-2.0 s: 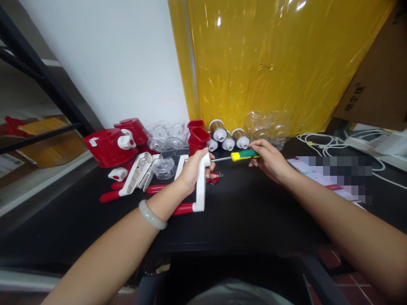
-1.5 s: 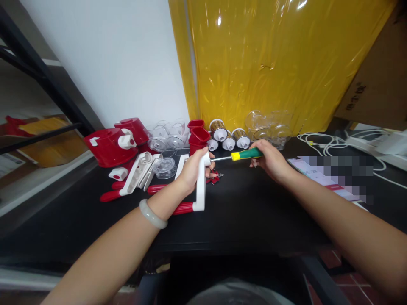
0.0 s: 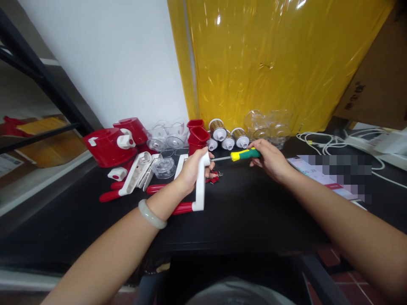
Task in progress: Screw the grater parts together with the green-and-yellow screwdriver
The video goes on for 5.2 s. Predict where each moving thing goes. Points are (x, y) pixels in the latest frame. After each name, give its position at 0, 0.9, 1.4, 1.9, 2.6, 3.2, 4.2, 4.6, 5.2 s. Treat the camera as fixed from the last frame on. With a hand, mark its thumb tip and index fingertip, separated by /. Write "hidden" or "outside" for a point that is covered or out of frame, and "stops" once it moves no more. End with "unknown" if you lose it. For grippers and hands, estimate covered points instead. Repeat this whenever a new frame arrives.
white crank handle with red grip: (200, 189) (199, 189) (200, 189) (200, 189) (200, 188) (199, 189) (202, 184) (206, 183) (204, 182)
right hand: (250, 142)/(251, 149) (249, 141)/(250, 149) (253, 140)/(251, 146) (249, 144)/(251, 145) (253, 139)/(250, 149) (251, 147)/(251, 145) (248, 136)/(248, 141) (242, 134)/(244, 142) (243, 137)/(243, 145)

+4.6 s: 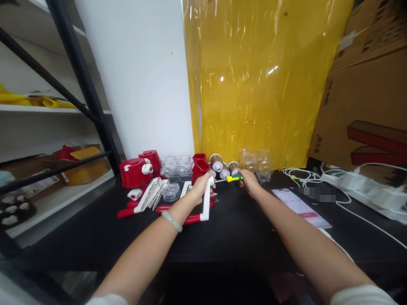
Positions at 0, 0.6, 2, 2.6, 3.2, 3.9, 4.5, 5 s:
right hand: (236, 166)/(238, 173) (237, 169)/(237, 175) (238, 172)/(238, 175) (237, 171)/(238, 175) (237, 169)/(238, 177) (239, 168)/(238, 176) (238, 174)/(240, 175) (237, 169)/(239, 176)

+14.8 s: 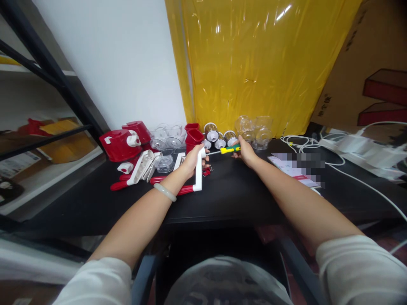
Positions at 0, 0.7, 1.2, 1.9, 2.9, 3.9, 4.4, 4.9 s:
left hand: (203, 144)/(209, 151) (203, 144)/(208, 151) (203, 144)/(208, 151) (202, 144)/(208, 151) (203, 143)/(208, 151) (204, 144)/(209, 151) (204, 144)/(210, 150) (200, 139)/(213, 143)
right hand: (235, 136)/(234, 144) (234, 136)/(234, 145) (234, 141)/(234, 142) (234, 140)/(233, 144) (232, 138)/(234, 145) (236, 141)/(235, 142) (236, 139)/(235, 142) (240, 133)/(237, 136)

